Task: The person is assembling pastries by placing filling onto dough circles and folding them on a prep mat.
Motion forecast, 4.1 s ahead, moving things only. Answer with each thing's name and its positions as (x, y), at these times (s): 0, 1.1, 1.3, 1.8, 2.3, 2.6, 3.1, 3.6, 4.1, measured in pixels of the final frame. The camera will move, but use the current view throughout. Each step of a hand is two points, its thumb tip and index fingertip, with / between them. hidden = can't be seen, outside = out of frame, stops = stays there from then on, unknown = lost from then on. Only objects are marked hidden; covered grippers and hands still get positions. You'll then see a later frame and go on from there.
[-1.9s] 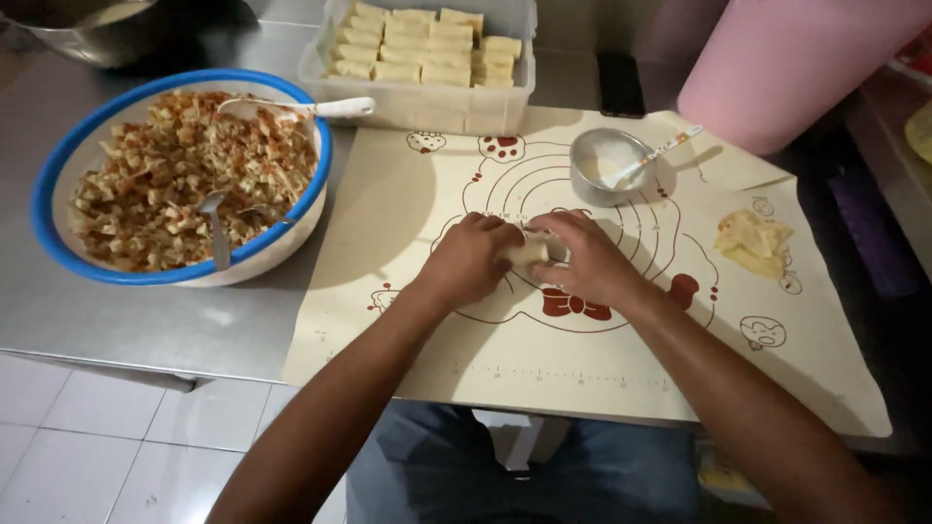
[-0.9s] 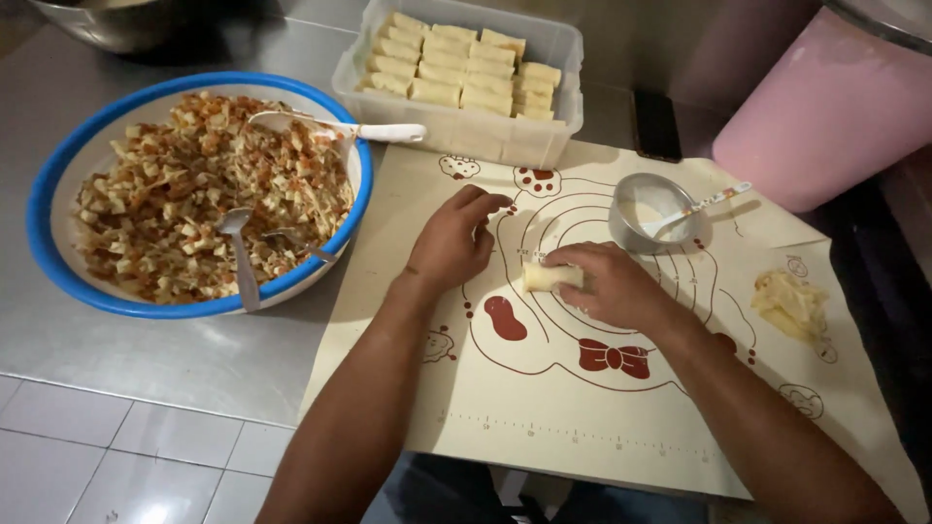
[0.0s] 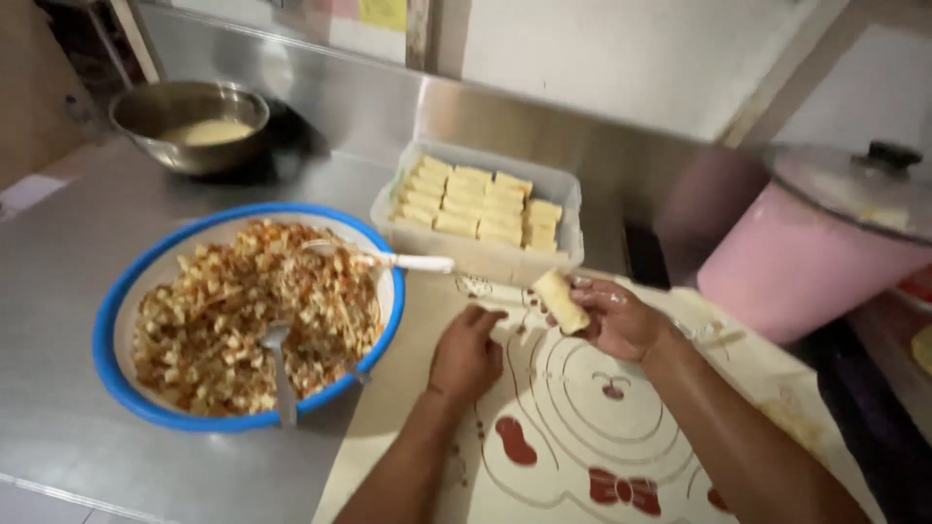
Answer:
rolled filled pastry: (561, 301) (530, 222) (531, 220) hidden hidden hidden hidden hidden hidden
left hand: (492, 344)/(505, 315) (493, 349)/(514, 325) (496, 348)/(514, 325) (491, 351)/(511, 320) (478, 344)/(497, 323) (474, 347)/(488, 333) stops
right hand: (569, 292)/(558, 290) (544, 249)/(534, 242) (544, 240)/(545, 240) (664, 220)/(657, 210) outside outside outside outside outside

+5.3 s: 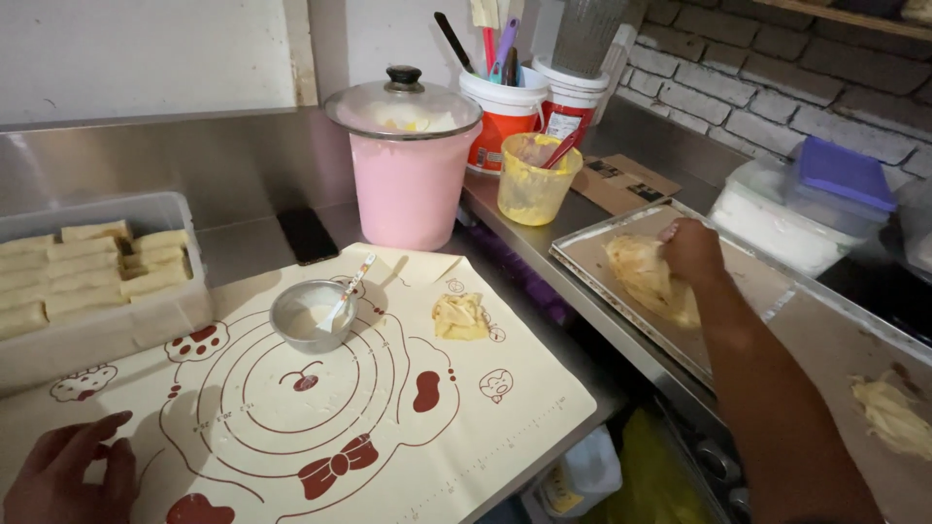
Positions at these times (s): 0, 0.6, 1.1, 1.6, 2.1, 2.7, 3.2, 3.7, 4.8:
thin round dough wrapper: (652, 277) (683, 281) (738, 295) (798, 270) (566, 349) (434, 447) outside outside outside
left hand: (114, 444)/(127, 415) (114, 437)/(131, 411) (137, 418)/(148, 390) (328, 417)/(333, 408) (415, 440)/(408, 358) (394, 478)/(407, 438) outside/(437, 480) outside outside
right hand: (666, 248)/(661, 242) (709, 242)/(711, 237) (788, 273)/(791, 262) (820, 220)/(818, 211) (621, 274)/(588, 260) (478, 387)/(449, 372) (383, 470)/(378, 452) outside outside

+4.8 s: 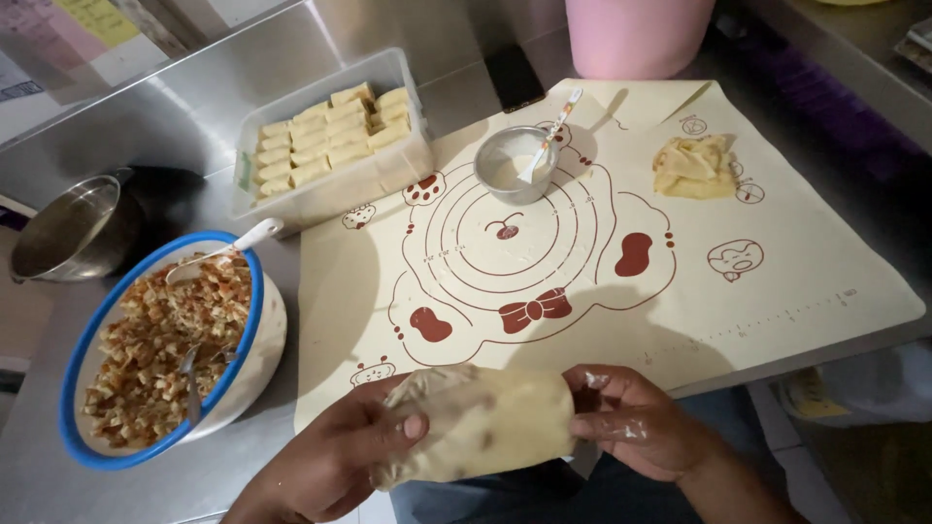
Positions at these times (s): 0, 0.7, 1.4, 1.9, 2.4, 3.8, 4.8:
thin round dough wrapper: (481, 422) (463, 454) (529, 458) (576, 414) (529, 375) (518, 350) (514, 349)
left hand: (424, 424)/(481, 382) (459, 473)/(511, 406) (457, 466)/(512, 419) (493, 453)/(517, 425) (440, 421)/(459, 374) (429, 315)/(428, 305) (465, 304)/(474, 277)
right hand: (572, 426)/(554, 409) (529, 396)/(517, 389) (602, 407)/(548, 419) (634, 420)/(586, 363) (590, 345)/(550, 303) (553, 262)/(549, 253) (508, 270)/(492, 255)

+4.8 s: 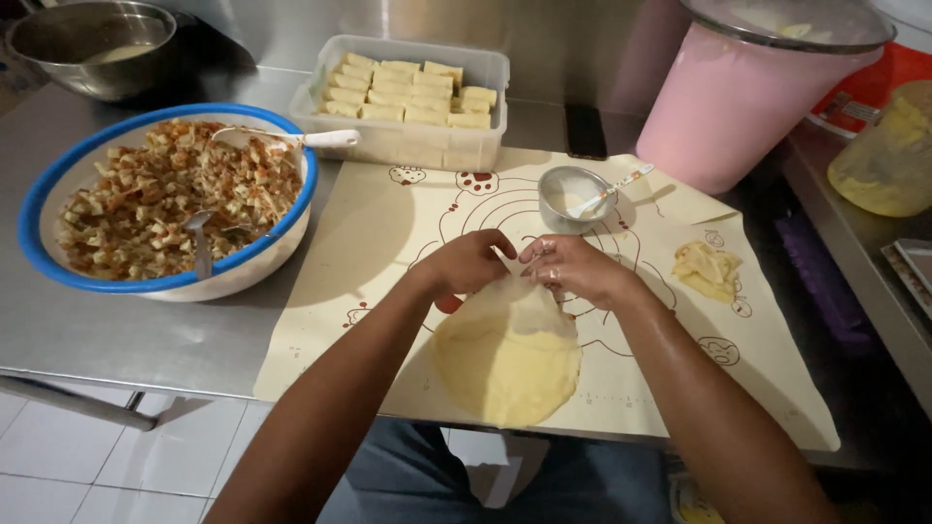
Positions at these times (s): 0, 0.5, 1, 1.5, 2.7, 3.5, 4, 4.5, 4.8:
metal spoon: (201, 243) (201, 243) (201, 243) (201, 243) (201, 243) (201, 243) (201, 243) (201, 243) (176, 219)
left hand: (507, 289)/(516, 271) (466, 270)/(467, 258) (469, 298)/(467, 294) (454, 276)/(454, 253) (499, 337)/(488, 287) (545, 345)/(535, 284) (547, 343)/(541, 286) (284, 296)/(285, 229) (198, 256)/(213, 249)
right hand: (535, 281)/(523, 264) (568, 285)/(560, 273) (555, 312)/(554, 305) (580, 301)/(570, 283) (557, 344)/(561, 300) (589, 413)/(580, 350) (569, 405)/(556, 348) (344, 282)/(316, 222) (248, 222)/(234, 216)

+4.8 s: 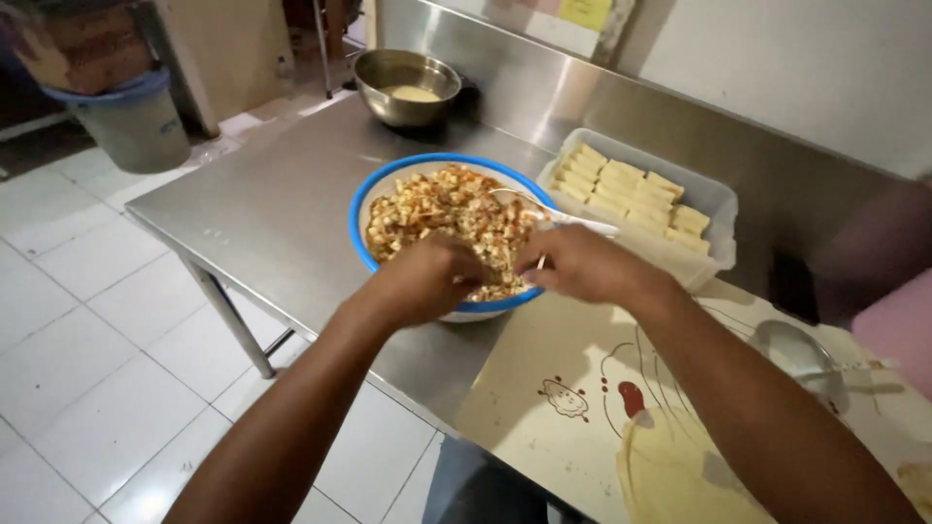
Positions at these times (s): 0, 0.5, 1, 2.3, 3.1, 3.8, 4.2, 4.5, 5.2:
metal spoon: (460, 250) (450, 208) (451, 196) (457, 201) (444, 184) (690, 496) outside outside (706, 505)
metal fork: (513, 277) (530, 259) (462, 237) (529, 261) (759, 477) (722, 523) outside outside outside
left hand: (477, 291)/(489, 289) (445, 191)/(448, 181) (442, 184)/(443, 171) (447, 185)/(449, 172) (393, 229)/(409, 228) outside outside outside outside
right hand: (530, 279)/(514, 268) (556, 247)/(542, 250) (498, 252)/(476, 244) (561, 255)/(533, 257) (811, 494)/(776, 481) outside outside outside outside

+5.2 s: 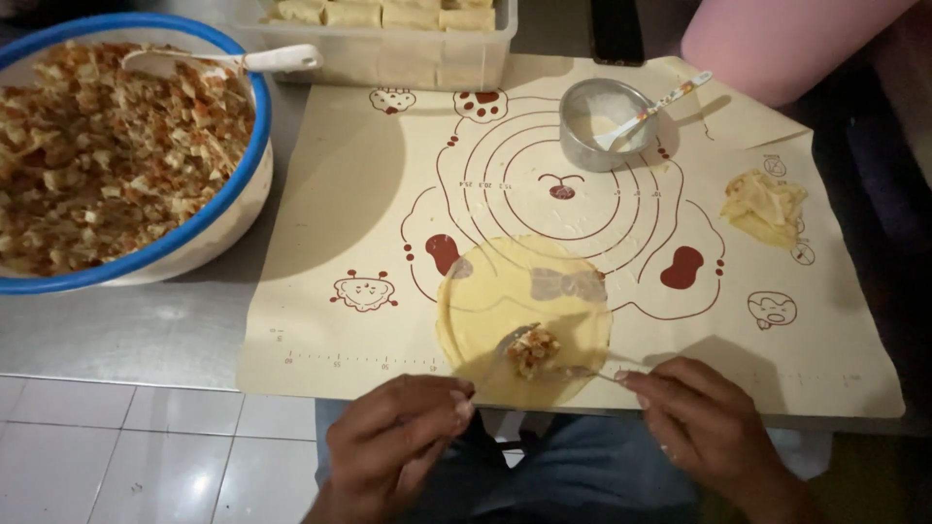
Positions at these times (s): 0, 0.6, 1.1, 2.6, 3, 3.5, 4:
metal spoon: (495, 360) (496, 346) (357, 302) outside (52, 293) (457, 351) (541, 373)
metal fork: (590, 373) (570, 353) (604, 279) (229, 179) (410, 184) (578, 324) (578, 333)
left hand: (461, 430)/(464, 416) (467, 393)/(473, 380) (313, 395)/(309, 386) outside (19, 428)/outside (413, 449)/(418, 430) (511, 482)/(527, 447)
right hand: (643, 397)/(624, 375) (614, 379)/(596, 352) (651, 304)/(633, 284) (252, 150)/(247, 166) (451, 164)/(423, 165) (615, 339)/(594, 322) (615, 350)/(598, 333)

